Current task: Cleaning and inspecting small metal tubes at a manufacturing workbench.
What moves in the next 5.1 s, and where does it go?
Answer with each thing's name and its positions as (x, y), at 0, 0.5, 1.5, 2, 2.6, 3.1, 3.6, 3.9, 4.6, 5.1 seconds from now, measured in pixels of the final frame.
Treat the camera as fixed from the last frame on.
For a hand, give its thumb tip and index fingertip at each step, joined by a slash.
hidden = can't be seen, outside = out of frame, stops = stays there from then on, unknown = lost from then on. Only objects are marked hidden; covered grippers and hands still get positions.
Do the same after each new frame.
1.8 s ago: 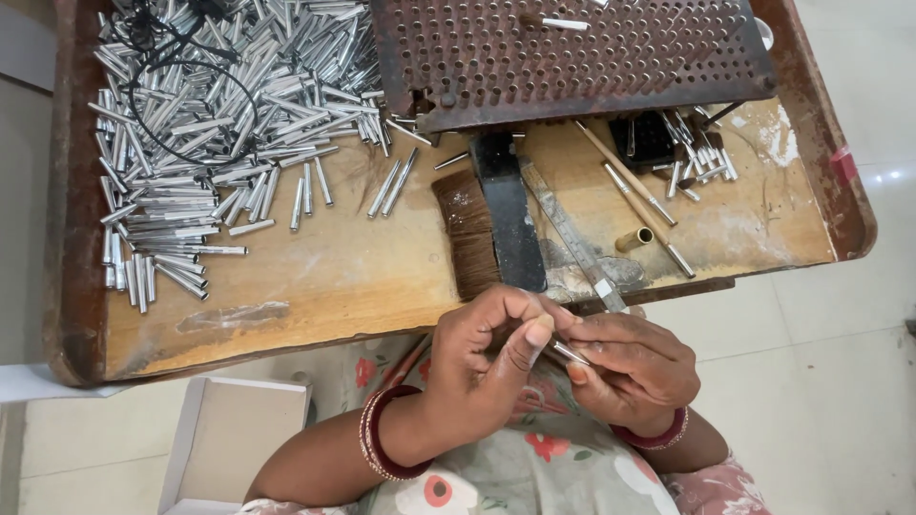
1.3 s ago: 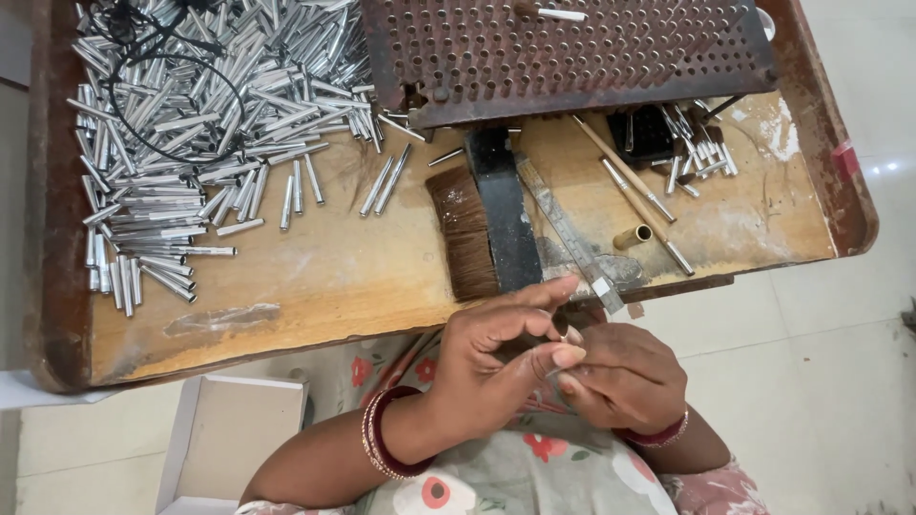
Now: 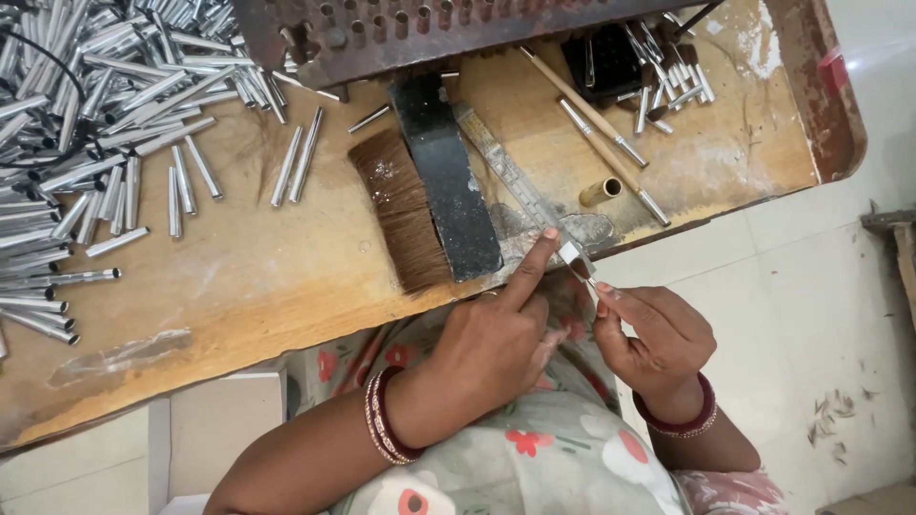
small silver metal tube: (593, 292) (557, 309) hidden hidden hidden hidden hidden hidden hidden hidden
brass cylinder cup: (600, 192) (600, 192) (600, 192) (600, 192) (600, 192) (600, 192) (607, 192) (611, 193) (620, 194) (629, 191)
small tuft of brown bristles: hidden hidden hidden (421, 275) (472, 309) (518, 296) (645, 186) (639, 186) hidden hidden
left hand: (554, 341)/(532, 321) (557, 317)/(548, 316) (368, 337)/(301, 227) (417, 292)/(405, 263) (449, 326)/(434, 301) (490, 317)/(489, 324) (629, 231)/(652, 115) (607, 203)/(646, 102) (385, 273)/(378, 304) (359, 237)/(334, 234)
right hand: (610, 298)/(606, 286) (553, 383)/(558, 370) (456, 292)/(460, 274) (441, 260)/(453, 259) (500, 299)/(518, 296) (552, 288)/(561, 275) (650, 177)/(657, 174) (632, 196)/(643, 171) (587, 204)/(617, 185) (592, 200)/(638, 183)

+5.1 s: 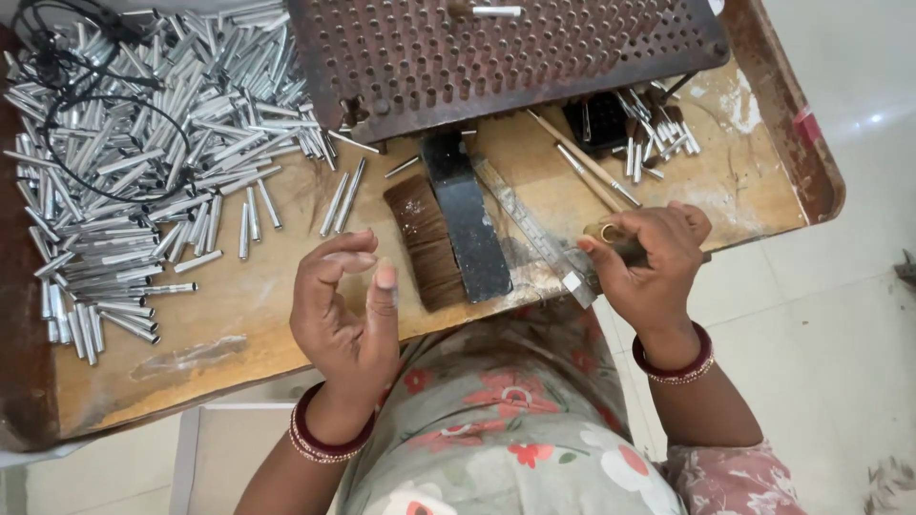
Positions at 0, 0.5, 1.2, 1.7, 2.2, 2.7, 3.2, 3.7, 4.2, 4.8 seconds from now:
small silver metal tube: hidden hidden hidden hidden hidden hidden (364, 190) (543, 353) (528, 326) (529, 334)
brass cylinder cup: (605, 233) (600, 221) (583, 229) stops
small tuft of brown bristles: hidden hidden (608, 258) (570, 295) (561, 294) (587, 283) (573, 286) (560, 302) (556, 322) (549, 332)
left hand: (384, 266)/(366, 263) (381, 261)/(363, 255) (516, 286)/(499, 250) (558, 302)/(553, 309) (548, 310)/(550, 314) (239, 189)/(241, 179) (341, 216)/(343, 166) (545, 364)/(546, 354) (503, 327)/(503, 312) (492, 339)/(499, 317)
right hand: (576, 242)/(613, 227) (573, 237)/(601, 220) (650, 257)/(635, 254) (614, 323)/(592, 279) (569, 301)/(580, 297) (611, 280)/(613, 269) (591, 290)/(590, 277) (585, 308)/(585, 294) (580, 324)/(571, 310) (536, 341)/(554, 322)

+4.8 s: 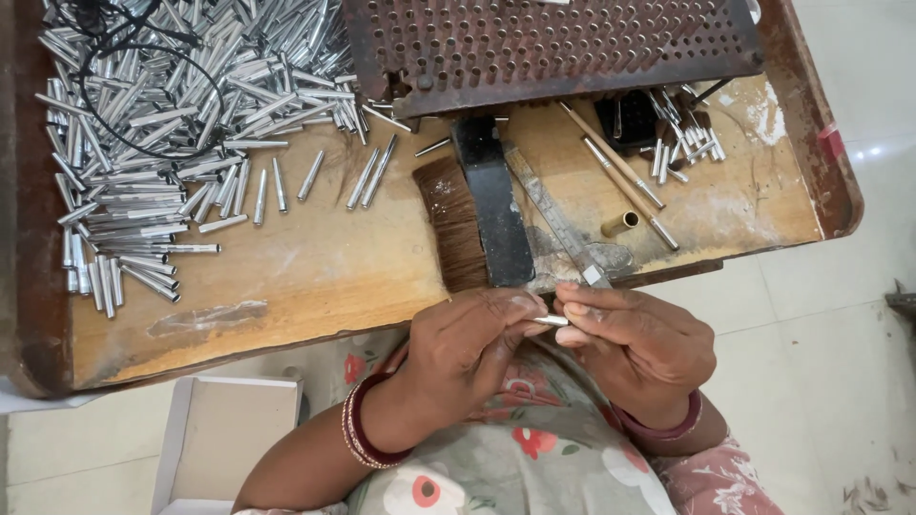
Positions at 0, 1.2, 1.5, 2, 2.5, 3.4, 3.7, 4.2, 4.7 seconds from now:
small silver metal tube: (551, 320) (594, 313) (532, 272) (431, 234) (451, 235) (472, 256) (518, 291) (551, 326) (542, 333)
wooden stick with two metal tips: (630, 193) (630, 193) (630, 193) (625, 188) (557, 291) (562, 280) (628, 197) stops
left hand: (513, 324)/(525, 302) (485, 296)/(497, 278) (505, 279)/(514, 261) (425, 239)/(420, 229) (441, 241)/(451, 233) (472, 263)/(466, 262) (507, 292)/(511, 288) (524, 313)/(531, 310) (515, 303)/(521, 312)
right hand: (557, 328)/(577, 311) (603, 314)/(608, 303) (539, 280)/(552, 267) (631, 208)/(645, 199) (576, 303)/(591, 291) (600, 279)/(606, 272) (624, 237)/(638, 220) (552, 336)/(567, 316) (549, 348)/(567, 330)

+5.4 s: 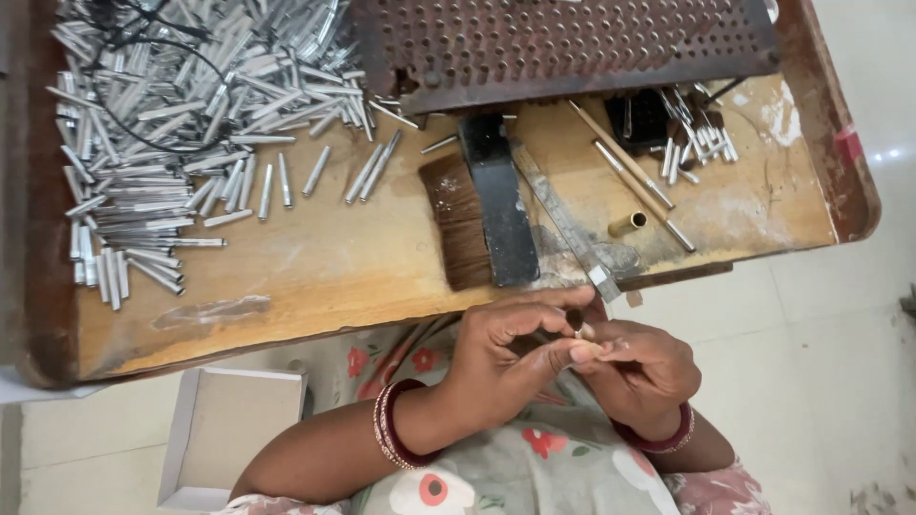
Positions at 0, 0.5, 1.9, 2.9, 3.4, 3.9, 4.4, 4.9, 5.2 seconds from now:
small silver metal tube: (585, 338) (621, 325) hidden hidden hidden hidden hidden hidden hidden
brass cylinder cup: (627, 225) (627, 225) (627, 225) (627, 225) (627, 225) (637, 224) (647, 224) (655, 224) (626, 215)
small tuft of brown bristles: hidden hidden (464, 273) (513, 302) (542, 307) (659, 222) hidden hidden hidden
left hand: (579, 350)/(573, 340) (570, 377)/(555, 349) (393, 263)/(347, 226) (483, 307)/(465, 273) (537, 315)/(533, 322) (647, 259)/(686, 149) (619, 239)/(671, 150) (499, 264)/(498, 256) (417, 224)/(405, 228)
right hand: (578, 354)/(604, 342) (638, 334)/(635, 322) (470, 281)/(472, 267) (543, 303)/(567, 295) (547, 318)/(556, 301) (672, 219)/(671, 216) (640, 239)/(671, 188) (629, 236)/(656, 213) (606, 223)/(625, 210)

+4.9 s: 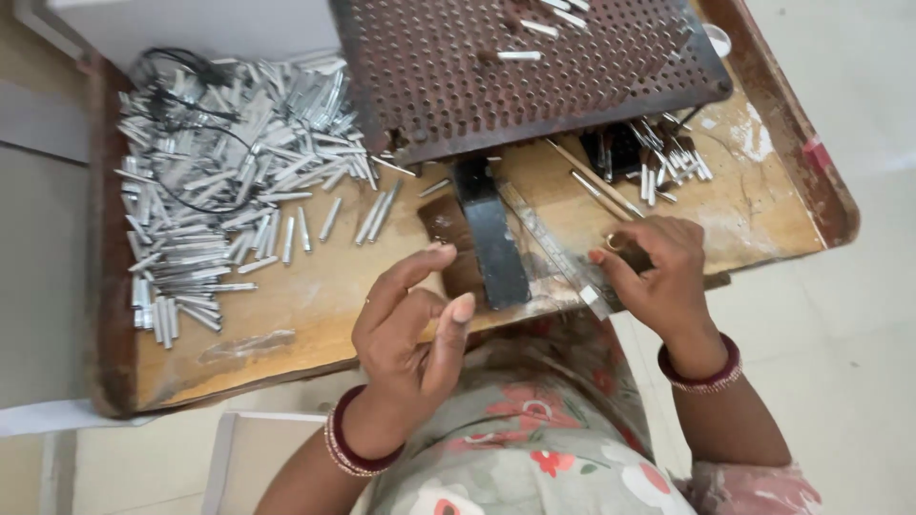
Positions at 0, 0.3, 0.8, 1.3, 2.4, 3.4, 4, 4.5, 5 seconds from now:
small silver metal tube: hidden hidden hidden hidden hidden hidden hidden (552, 350) (540, 330)
brass cylinder cup: (615, 243) (589, 238) (594, 242) (600, 250) (563, 260) stops
small tuft of brown bristles: hidden hidden hidden hidden (567, 308) (596, 275) (595, 271) (560, 314) (563, 329)
left hand: (467, 298)/(463, 291) (388, 270)/(379, 274) (389, 270)/(373, 266) (401, 286)/(387, 283) (551, 310)/(550, 319) (273, 201)/(280, 191) (340, 200)/(344, 168) (537, 355)/(540, 342) (511, 338)/(516, 322)
right hand: (596, 256)/(617, 232) (575, 246)/(590, 232) (572, 248)/(600, 239) (580, 264)/(605, 241) (596, 324)/(591, 298) (610, 277)/(613, 274) (609, 275)/(611, 273) (575, 308)/(576, 304) (580, 329)/(570, 318)

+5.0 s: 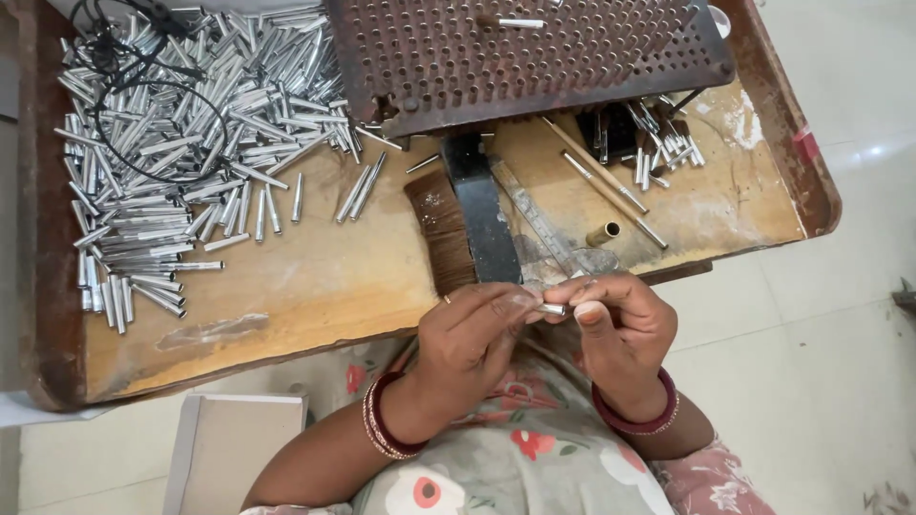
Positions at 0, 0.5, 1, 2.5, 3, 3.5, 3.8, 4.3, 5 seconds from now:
small silver metal tube: (550, 308) (550, 321) (542, 313) (456, 262) (472, 273) (528, 320) (541, 337) (540, 339) (617, 313)
wooden stick with two metal tips: (614, 199) (614, 199) (614, 199) (552, 323) (542, 301) (609, 205) stops
left hand: (518, 315)/(526, 299) (515, 327)/(526, 310) (502, 324)/(516, 308) (454, 270)/(456, 262) (471, 281)/(472, 282) (537, 333)/(533, 312) (516, 326)/(520, 315) (518, 336)/(526, 319) (569, 387)/(560, 357)
right hand: (589, 309)/(579, 299) (570, 312)/(582, 307) (581, 331)/(592, 302) (577, 324)/(592, 317) (570, 299)/(580, 298) (553, 337)/(561, 299) (545, 347)/(553, 323) (545, 357)/(558, 336) (630, 315)/(635, 305)

